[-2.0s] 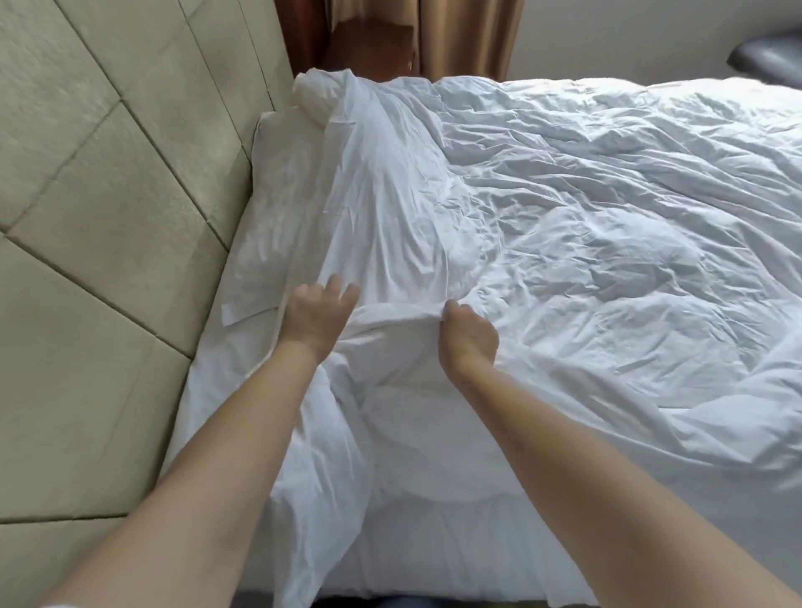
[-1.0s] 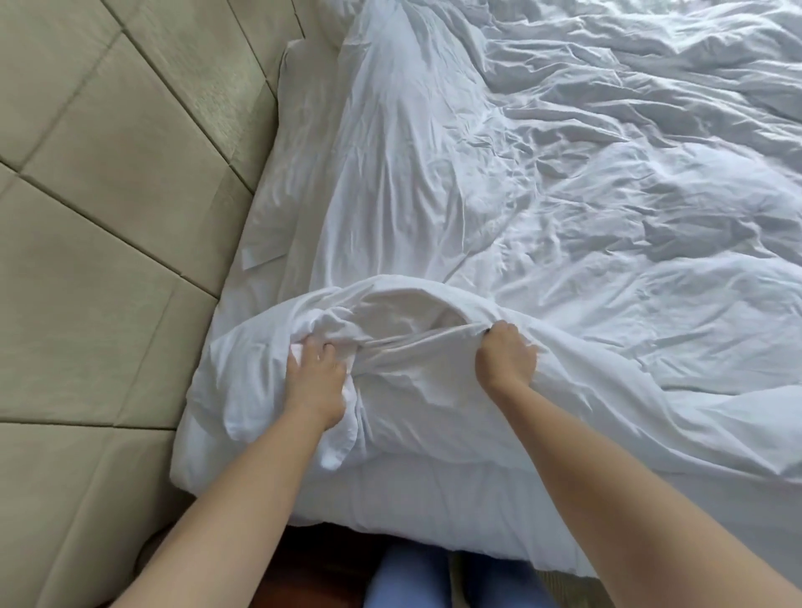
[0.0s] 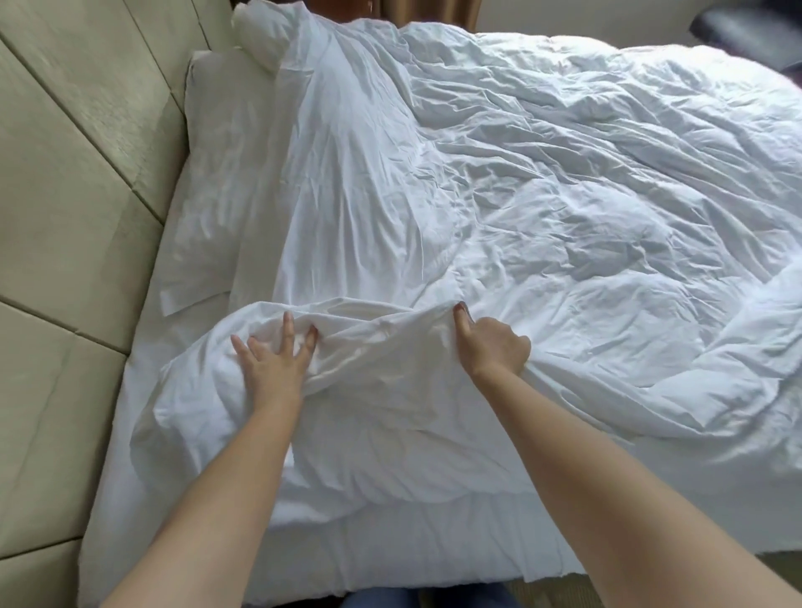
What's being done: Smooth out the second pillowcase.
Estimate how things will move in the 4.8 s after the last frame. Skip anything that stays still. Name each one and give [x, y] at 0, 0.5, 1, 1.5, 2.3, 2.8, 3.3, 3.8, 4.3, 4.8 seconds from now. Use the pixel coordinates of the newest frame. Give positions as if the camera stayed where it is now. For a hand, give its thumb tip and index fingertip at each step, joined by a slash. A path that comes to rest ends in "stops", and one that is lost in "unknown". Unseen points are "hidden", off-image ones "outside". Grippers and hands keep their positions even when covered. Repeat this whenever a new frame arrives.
white duvet: [539, 263] [555, 246] [533, 177] [468, 157] [453, 133] [464, 129] [510, 208] stops
left hand: [290, 375]/[312, 320] [276, 292]/[286, 290] [231, 149]/[240, 153] [235, 142]/[242, 155] [256, 114]/[259, 119] [302, 89]/[310, 79] [332, 167]/[340, 120] [335, 234]/[342, 201] [403, 258]/[425, 230] [616, 348]/[632, 321]
right hand: [464, 303]/[473, 340] [494, 325]/[487, 310] [468, 138]/[479, 137] [387, 178]/[407, 158] [405, 121]/[407, 123] [379, 126]/[393, 104] [380, 174]/[391, 151] [388, 191]/[400, 166] [511, 269]/[527, 240] [754, 376]/[758, 344]

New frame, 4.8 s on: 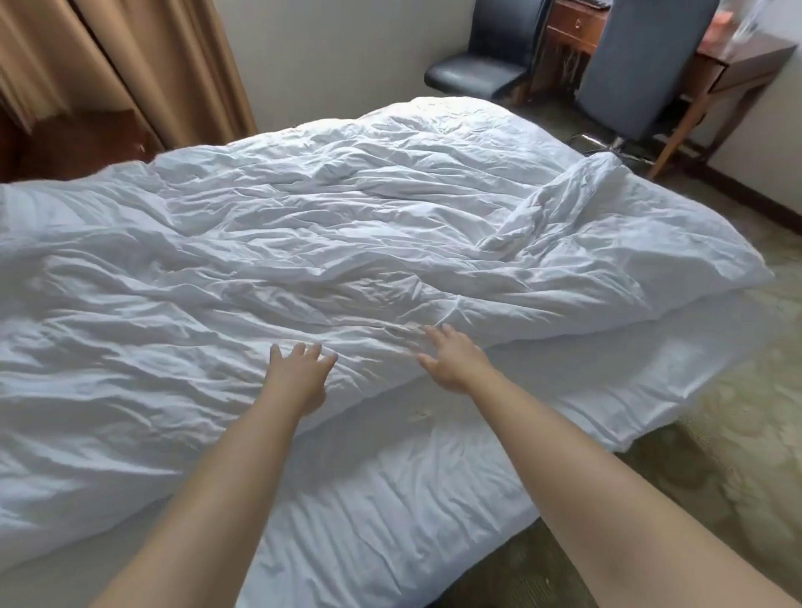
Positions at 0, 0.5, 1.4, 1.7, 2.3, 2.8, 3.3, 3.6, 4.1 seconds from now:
white duvet: [301, 257] [301, 257] [301, 257] [408, 221] [403, 204] [397, 198] [402, 205] stops
left hand: [317, 378]/[334, 346] [459, 334]/[463, 312] [481, 258]/[480, 251] [466, 267]/[460, 258] [444, 225]/[438, 225] [444, 207]/[440, 181] [470, 223]/[463, 212] [511, 212]/[502, 205] [638, 250]/[626, 242]
right hand: [419, 352]/[426, 323] [552, 322]/[549, 301] [532, 250]/[511, 234] [520, 258]/[495, 240] [507, 191]/[505, 191] [493, 190]/[483, 165] [505, 199]/[499, 188] [560, 194]/[555, 182] [698, 231]/[689, 220]

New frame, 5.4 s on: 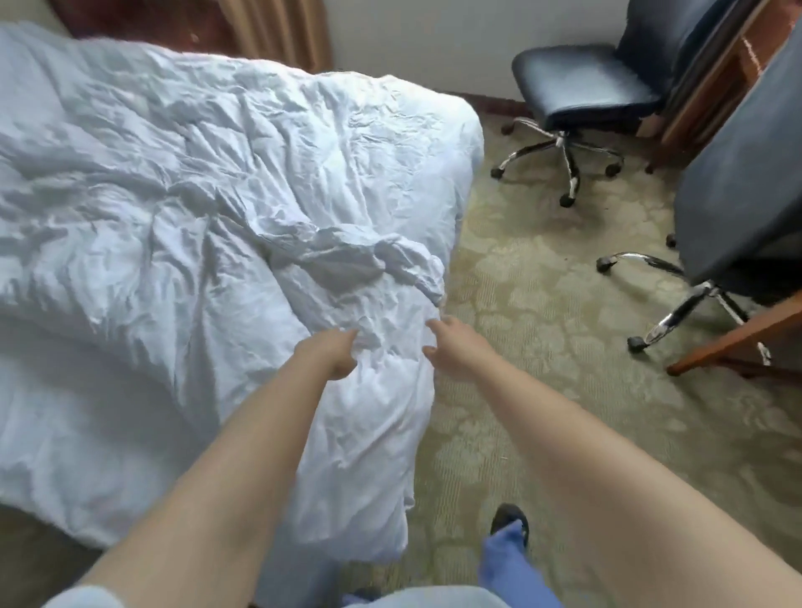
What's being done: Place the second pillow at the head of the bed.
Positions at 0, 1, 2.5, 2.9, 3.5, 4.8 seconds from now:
white duvet: [213, 226] [234, 230] [223, 202] [223, 202] [223, 202] [338, 65]
left hand: [348, 358]/[354, 325] [343, 282]/[326, 259] [426, 200]/[409, 192] [415, 120]/[405, 112] [434, 87]/[419, 88] [417, 81]/[413, 94]
right hand: [425, 345]/[430, 319] [361, 268]/[352, 240] [448, 164]/[436, 159] [449, 104]/[438, 99] [448, 78]/[439, 79] [435, 91]/[442, 84]

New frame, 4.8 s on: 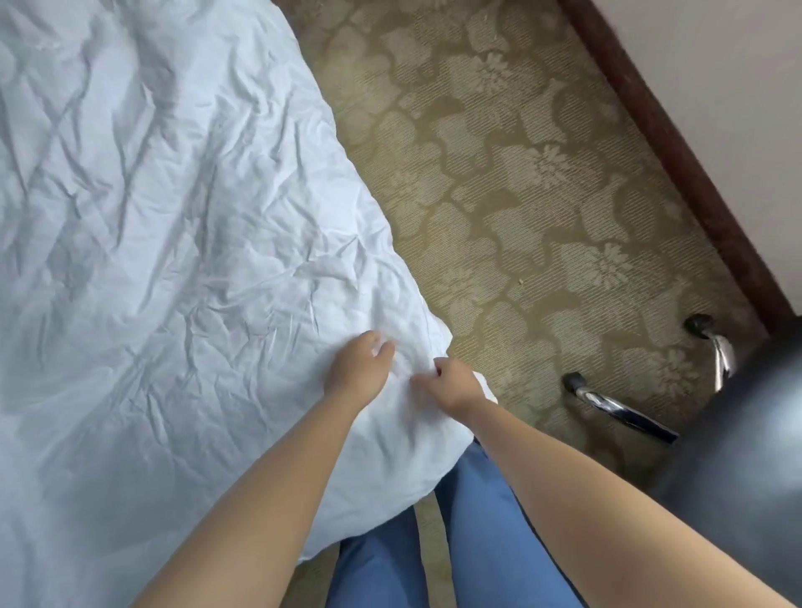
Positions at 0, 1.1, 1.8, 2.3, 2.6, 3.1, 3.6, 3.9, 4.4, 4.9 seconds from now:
white duvet: [175, 238] outside outside outside outside outside outside outside outside outside
left hand: [391, 340]/[381, 337] [190, 391]/[212, 382] outside outside outside outside outside outside outside outside
right hand: [419, 377]/[434, 388] [282, 479]/[293, 473] outside outside outside outside outside outside outside outside

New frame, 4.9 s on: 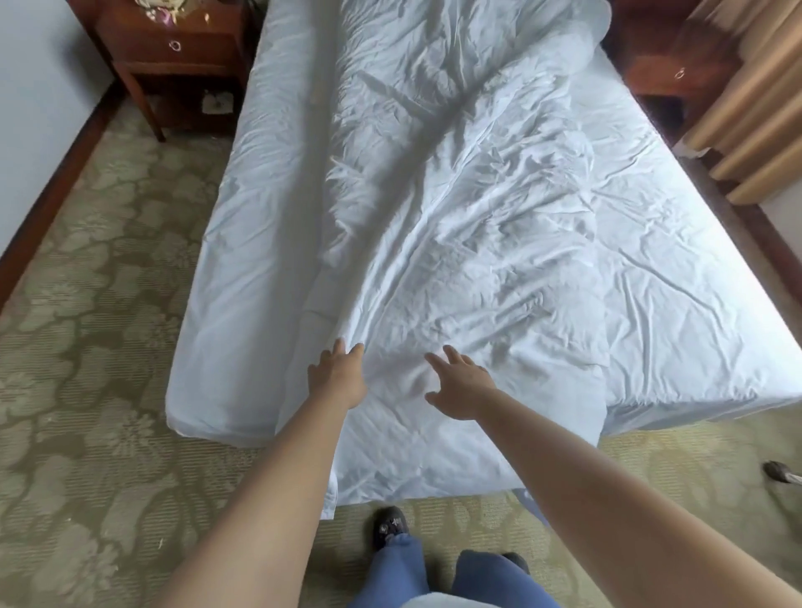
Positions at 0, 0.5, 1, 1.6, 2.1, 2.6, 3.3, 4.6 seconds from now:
left hand: [349, 378]/[358, 345] [485, 289]/[496, 260] [772, 313]/[763, 286] outside outside outside outside outside
right hand: [428, 390]/[426, 349] [569, 322]/[576, 273] outside outside outside outside outside outside

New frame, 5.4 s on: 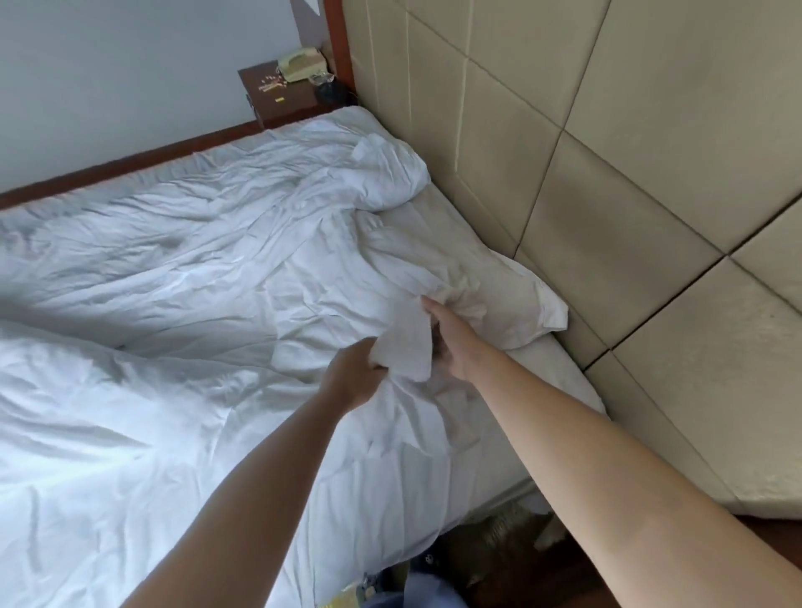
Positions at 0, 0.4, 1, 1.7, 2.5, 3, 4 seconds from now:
white duvet: [213, 301] [195, 310] [93, 337] [33, 352] [161, 140] [232, 158] [243, 201]
left hand: [383, 368]/[382, 347] [389, 327]/[384, 325] [360, 283]/[363, 262] [258, 291]/[263, 277] [208, 38]/[216, 30] [264, 82]/[256, 59] [327, 159]/[329, 151]
right hand: [413, 299]/[403, 321] [392, 369]/[396, 371] [421, 219]/[438, 225] [436, 222]/[434, 206] [363, 25]/outside [298, 77]/[297, 39] [374, 144]/[391, 129]

